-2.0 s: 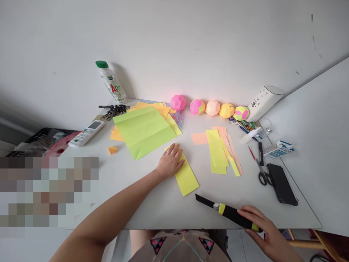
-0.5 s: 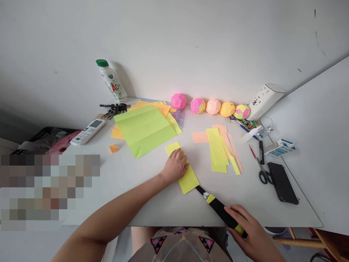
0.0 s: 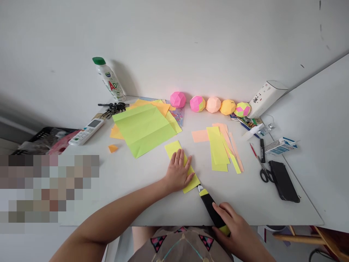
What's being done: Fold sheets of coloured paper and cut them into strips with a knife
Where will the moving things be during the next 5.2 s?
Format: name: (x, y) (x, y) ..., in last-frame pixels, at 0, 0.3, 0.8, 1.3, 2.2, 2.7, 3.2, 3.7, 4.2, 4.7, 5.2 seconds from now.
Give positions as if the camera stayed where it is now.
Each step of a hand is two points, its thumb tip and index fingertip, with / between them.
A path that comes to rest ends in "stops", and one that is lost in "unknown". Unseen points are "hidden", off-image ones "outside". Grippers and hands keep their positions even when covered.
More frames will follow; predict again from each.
black and yellow utility knife: (210, 205) (210, 205) (214, 209) (214, 207) (212, 193) (212, 192) (215, 198) (210, 188) (210, 190) (205, 184) (205, 178)
folded yellow paper: (182, 167) (182, 167) (182, 167) (183, 167) (183, 167) (184, 170) (188, 177) (187, 176) (188, 180) stops
left hand: (194, 173)/(190, 157) (195, 174)/(191, 157) (195, 174)/(191, 157) (195, 174)/(191, 157) (195, 174)/(191, 157) (190, 166)/(185, 150) (195, 175)/(191, 155) (195, 177)/(189, 154) (193, 175)/(189, 157) (193, 176)/(189, 156) (193, 178)/(188, 154)
right hand: (219, 224)/(211, 204) (219, 224)/(210, 204) (225, 230)/(214, 207) (224, 226)/(215, 205) (222, 208)/(213, 191) (224, 208)/(214, 191) (228, 215)/(217, 197) (221, 202)/(211, 187) (222, 207)/(212, 191) (216, 201)/(208, 185) (215, 191)/(207, 177)

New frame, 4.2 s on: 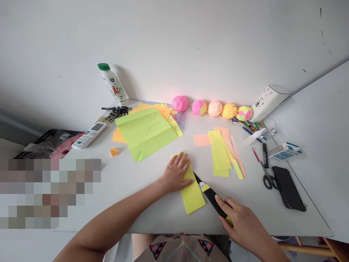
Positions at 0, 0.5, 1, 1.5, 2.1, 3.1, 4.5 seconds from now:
black and yellow utility knife: (212, 196) (207, 190) (207, 183) (205, 181) (205, 177) (223, 203) (201, 170)
left hand: (194, 180)/(190, 161) (194, 181)/(190, 160) (194, 183)/(189, 158) (194, 183)/(189, 158) (194, 183)/(188, 157) (182, 195)/(190, 159) (186, 169)/(189, 156)
right hand: (223, 214)/(213, 197) (217, 208)/(209, 191) (217, 197)/(209, 182) (214, 196)/(208, 181) (213, 193)/(208, 178) (235, 216)/(225, 198) (209, 181)/(202, 169)

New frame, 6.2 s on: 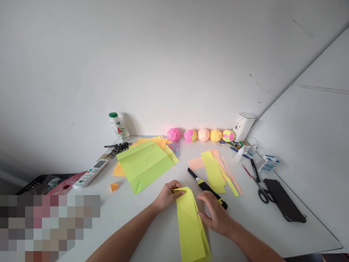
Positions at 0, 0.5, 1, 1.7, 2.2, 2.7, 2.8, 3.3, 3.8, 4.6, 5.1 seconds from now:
folded yellow paper: (190, 224) (190, 195) (227, 173) (224, 173) (225, 176) stops
creased green paper sheet: (145, 165) (145, 165) (145, 165) (149, 162) (149, 163) (171, 183) (186, 191) (186, 203) (176, 220) (173, 221) (174, 221)
left hand: (185, 191)/(179, 190) (176, 175)/(175, 176) (167, 176)/(165, 171) (133, 168)/(124, 162) (130, 163)/(121, 158) (183, 219)/(187, 212) (189, 229)/(199, 222) (186, 261)/(191, 255) (181, 198)/(183, 183) (184, 203)/(183, 187) (176, 184)/(173, 176)
right hand: (201, 211)/(197, 199) (207, 199)/(202, 199) (231, 182)/(229, 178) (225, 182)/(223, 182) (222, 184)/(219, 186) (216, 190)/(211, 184) (217, 192)/(209, 179) (203, 210)/(198, 189) (195, 224)/(189, 200) (193, 233)/(186, 212) (195, 222)/(188, 205)

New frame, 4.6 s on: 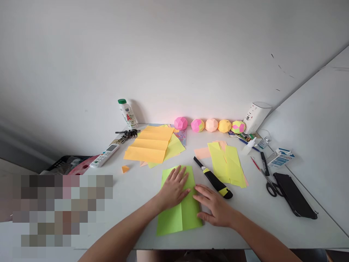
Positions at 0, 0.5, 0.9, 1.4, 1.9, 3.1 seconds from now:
creased green paper sheet: (179, 204) (180, 204) (193, 211) (190, 216) (186, 213) (181, 205)
left hand: (190, 189)/(189, 174) (183, 171)/(180, 164) (177, 172)/(174, 175) (172, 173)/(169, 177) (173, 170)/(174, 180) (171, 168)/(167, 170)
right hand: (197, 216)/(192, 197) (200, 207)/(193, 191) (205, 196)/(200, 181) (208, 205)/(193, 190) (201, 204)/(191, 185) (198, 191)/(200, 174)

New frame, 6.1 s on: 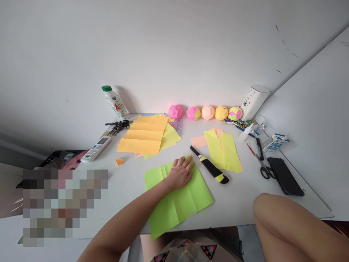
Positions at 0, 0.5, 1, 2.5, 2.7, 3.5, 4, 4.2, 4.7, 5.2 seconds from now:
black and yellow utility knife: (209, 166) (209, 166) (209, 166) (209, 166) (209, 166) (209, 166) (209, 166) (209, 166) (207, 166) (219, 179)
creased green paper sheet: (177, 196) (177, 196) (174, 196) (171, 187) stops
left hand: (192, 173)/(195, 163) (193, 173)/(194, 163) (193, 172)/(194, 162) (194, 166)/(191, 158) (193, 165)/(190, 157) (189, 160)/(192, 152) (192, 162)/(192, 153) stops

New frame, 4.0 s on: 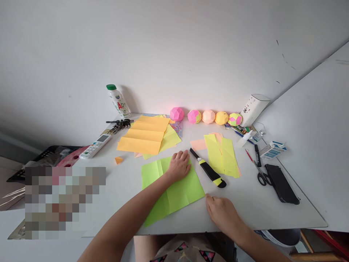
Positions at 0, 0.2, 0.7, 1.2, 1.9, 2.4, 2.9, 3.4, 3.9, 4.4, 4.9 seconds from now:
black and yellow utility knife: (208, 170) (208, 170) (208, 169) (220, 183) (236, 223) (235, 223) (236, 223) (230, 222) (221, 222) (219, 219) (222, 219)
right hand: (210, 203)/(205, 196) (209, 203)/(205, 196) (214, 182)/(212, 176) (232, 197)/(226, 182) (258, 241)/(243, 218) (256, 241)/(241, 217) (256, 240)/(242, 218) (250, 239)/(236, 215) (236, 247)/(222, 217) (231, 240)/(219, 215) (235, 240)/(223, 214)

